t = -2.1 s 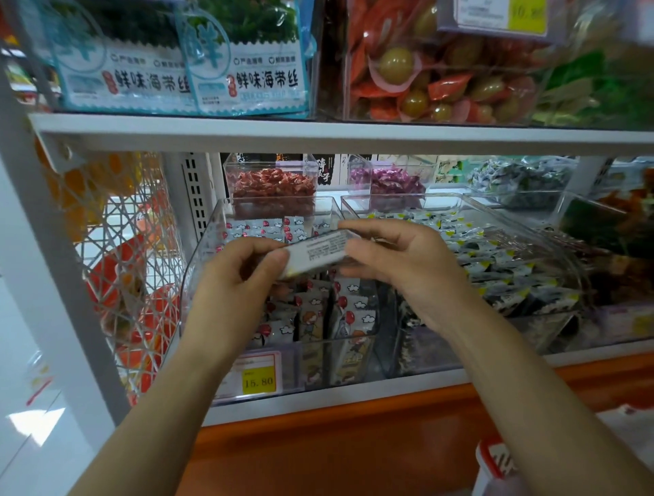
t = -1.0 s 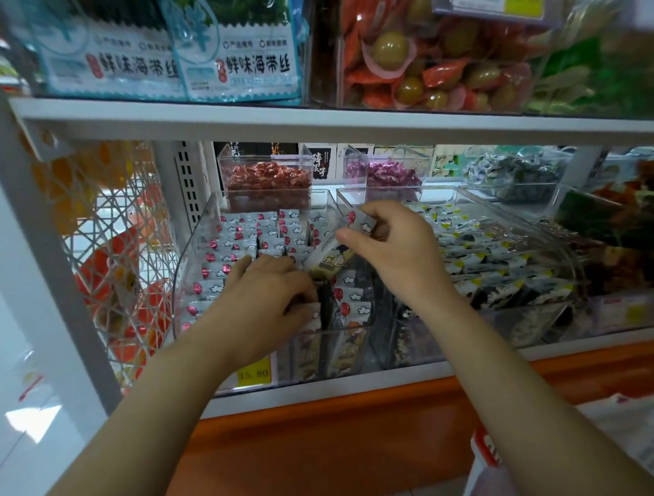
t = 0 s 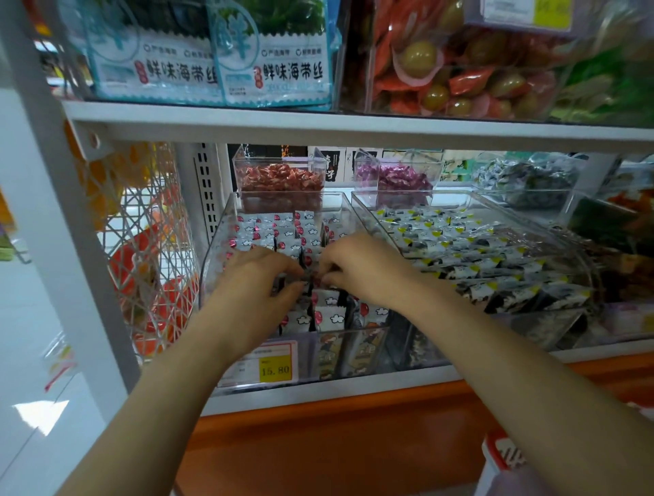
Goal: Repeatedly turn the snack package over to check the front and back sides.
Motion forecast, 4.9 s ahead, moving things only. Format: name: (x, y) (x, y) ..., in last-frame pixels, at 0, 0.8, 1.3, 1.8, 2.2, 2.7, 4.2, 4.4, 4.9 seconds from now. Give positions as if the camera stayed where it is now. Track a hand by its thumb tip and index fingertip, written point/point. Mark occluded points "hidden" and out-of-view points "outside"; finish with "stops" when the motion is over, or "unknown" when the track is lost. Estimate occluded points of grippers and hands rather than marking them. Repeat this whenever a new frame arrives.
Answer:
small cartoon-printed snack packet: hidden (319, 256) (338, 243) (328, 238) (331, 237) (349, 262) (319, 235) (354, 226) (379, 222)
left hand: (298, 277)/(303, 265) (287, 264)/(295, 251) (293, 244)/(295, 228) (275, 238)/(289, 244) (297, 244)/(300, 224) (320, 265)/(323, 234) (283, 228)/(293, 230) (295, 217)/(308, 218) (340, 285)/(337, 274)
right hand: (322, 272)/(320, 272) (318, 235)/(317, 238) (386, 217)/(384, 223) (372, 242)/(366, 231) (373, 237)/(375, 231) (372, 230)/(376, 253) (349, 240)/(345, 216) (378, 217)/(377, 213) (397, 212)/(403, 226)

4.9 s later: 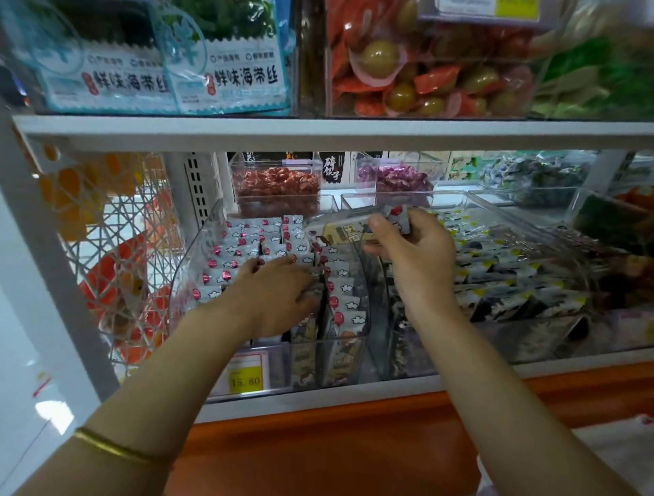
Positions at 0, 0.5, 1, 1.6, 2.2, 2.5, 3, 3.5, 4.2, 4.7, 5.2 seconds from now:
small cartoon-printed snack packet: (355, 227) (325, 245) (301, 268) hidden hidden hidden hidden hidden hidden hidden hidden
small cartoon-printed snack packet: hidden hidden hidden (293, 255) (323, 238) (323, 233) (321, 242) (327, 250) (331, 266) (324, 278) (315, 239)
left hand: (320, 291)/(320, 280) (318, 309)/(306, 293) (283, 272)/(287, 253) (272, 263)/(277, 247) (278, 232)/(293, 242) (270, 227)/(270, 249) (272, 231)/(292, 220) (295, 251)/(301, 215) (313, 253)/(314, 246) (298, 252)/(297, 271) (285, 231)/(293, 221)
right hand: (374, 216)/(379, 231) (319, 228)/(329, 224) (317, 258)/(310, 274) (299, 242)/(296, 243) (366, 217)/(362, 226) (371, 227)/(364, 227) (362, 226)/(366, 234) (353, 235)/(350, 235) (346, 238)/(353, 248) (339, 246)/(344, 253) (341, 246)/(342, 215)

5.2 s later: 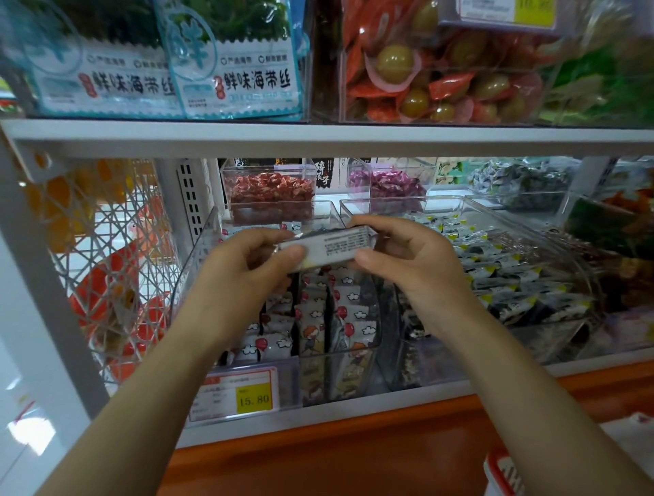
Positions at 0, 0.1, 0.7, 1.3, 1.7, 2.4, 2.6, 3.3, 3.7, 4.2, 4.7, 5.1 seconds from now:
small cartoon-printed snack packet: (325, 248) (339, 233) (357, 232) (301, 267) hidden hidden hidden hidden hidden hidden hidden hidden
small cartoon-printed snack packet: hidden hidden hidden hidden hidden (295, 262) (300, 247) (326, 253) (328, 242) (324, 258) (335, 278) (320, 286)
left hand: (294, 240)/(300, 229) (283, 226)/(289, 215) (319, 286)/(320, 276) (306, 294)/(309, 270) (289, 292)/(290, 268) (279, 287)/(281, 257) (271, 271)/(274, 238) (280, 249)/(289, 256) (272, 248)/(271, 238) (297, 258)/(297, 233) (313, 262)/(303, 267) (291, 261)/(291, 277)
right hand: (351, 255)/(352, 223) (367, 234)/(369, 217) (374, 218)/(375, 217) (296, 260)/(292, 256) (316, 259)/(308, 266) (299, 249)/(296, 250) (306, 218)/(306, 221) (369, 237)/(366, 243) (369, 256)/(369, 243) (355, 245)/(351, 245) (359, 246)/(360, 261) (349, 253)/(347, 265)

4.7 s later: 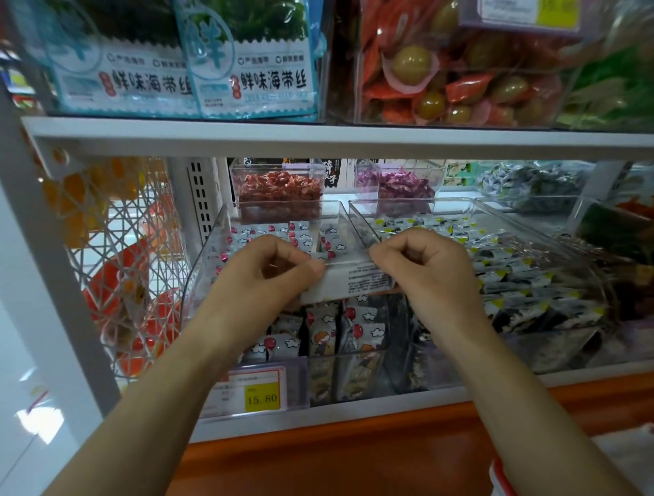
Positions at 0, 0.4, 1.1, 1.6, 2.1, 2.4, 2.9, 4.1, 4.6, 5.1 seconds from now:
small cartoon-printed snack packet: (345, 279) (330, 287) (341, 280) (340, 244) (375, 234) (371, 232) (311, 232) hidden hidden hidden
small cartoon-printed snack packet: hidden hidden hidden hidden hidden hidden hidden hidden (304, 238) (337, 241)
left hand: (325, 263)/(313, 268) (303, 262)/(302, 277) (310, 271)/(316, 255) (289, 235)/(300, 234) (327, 265)/(319, 248) (325, 280)/(319, 264) (314, 288)/(313, 271) (296, 288)/(291, 257) (296, 281)/(289, 257) (287, 251)/(283, 231)
right hand: (369, 248)/(370, 263) (360, 254)/(358, 267) (373, 263)/(367, 271) (367, 240)/(364, 219) (402, 225)/(397, 230) (393, 222)/(393, 238) (308, 215)/(314, 209) (325, 231)/(309, 232) (303, 218)/(302, 223) (379, 220)/(375, 225)

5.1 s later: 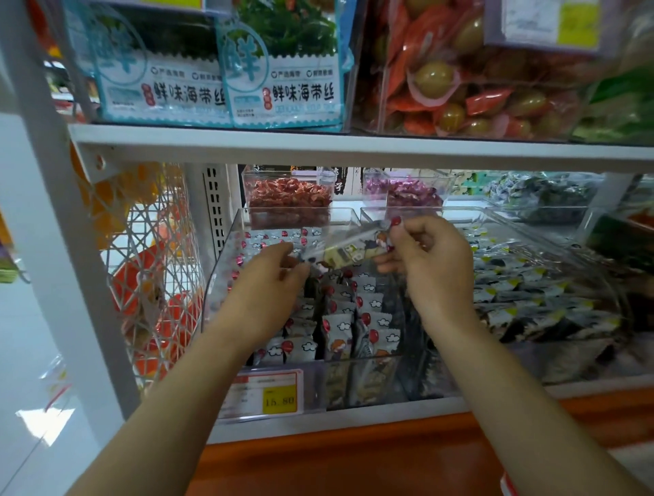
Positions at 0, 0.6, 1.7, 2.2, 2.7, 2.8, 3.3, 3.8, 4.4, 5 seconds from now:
small cartoon-printed snack packet: (353, 246) (355, 248) (358, 249) (370, 264) (361, 285) (355, 286) (364, 276) (366, 248) (381, 220) (329, 223)
left hand: (304, 255)/(299, 236) (298, 244)/(304, 257) (313, 248)/(325, 244) (341, 269)/(340, 226) (342, 268)/(339, 278) (336, 268)/(334, 280) (341, 272)/(346, 249) (316, 238)/(329, 245) (333, 262)/(318, 255) (334, 269)/(317, 275)
right hand: (395, 227)/(391, 231) (405, 239)/(401, 244) (403, 236)/(401, 250) (395, 240)/(392, 253) (383, 247)/(378, 267) (379, 248)/(375, 269) (392, 251)/(388, 269) (386, 241)/(383, 224) (394, 210)/(398, 222) (328, 212)/(334, 200)

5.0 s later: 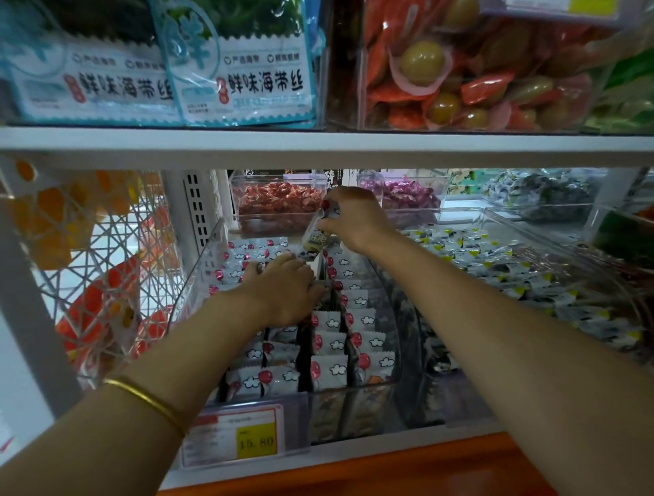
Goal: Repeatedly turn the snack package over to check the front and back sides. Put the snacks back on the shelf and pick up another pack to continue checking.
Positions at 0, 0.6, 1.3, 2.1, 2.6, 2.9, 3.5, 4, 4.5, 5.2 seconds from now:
small cartoon-printed snack packet: hidden hidden hidden (308, 217) (306, 285) (302, 286) (382, 292) outside outside outside
left hand: (324, 281)/(306, 288) (321, 281)/(303, 291) (320, 279)/(314, 273) (308, 266)/(301, 239) (301, 311)/(291, 298) (300, 308)/(294, 267) (387, 324)/(402, 306) outside outside outside
right hand: (316, 219)/(322, 206) (312, 214)/(316, 212) (304, 241)/(294, 242) (330, 188)/(327, 192) (329, 264)/(329, 253) (321, 282)/(327, 274) (406, 308)/(410, 272) outside outside outside

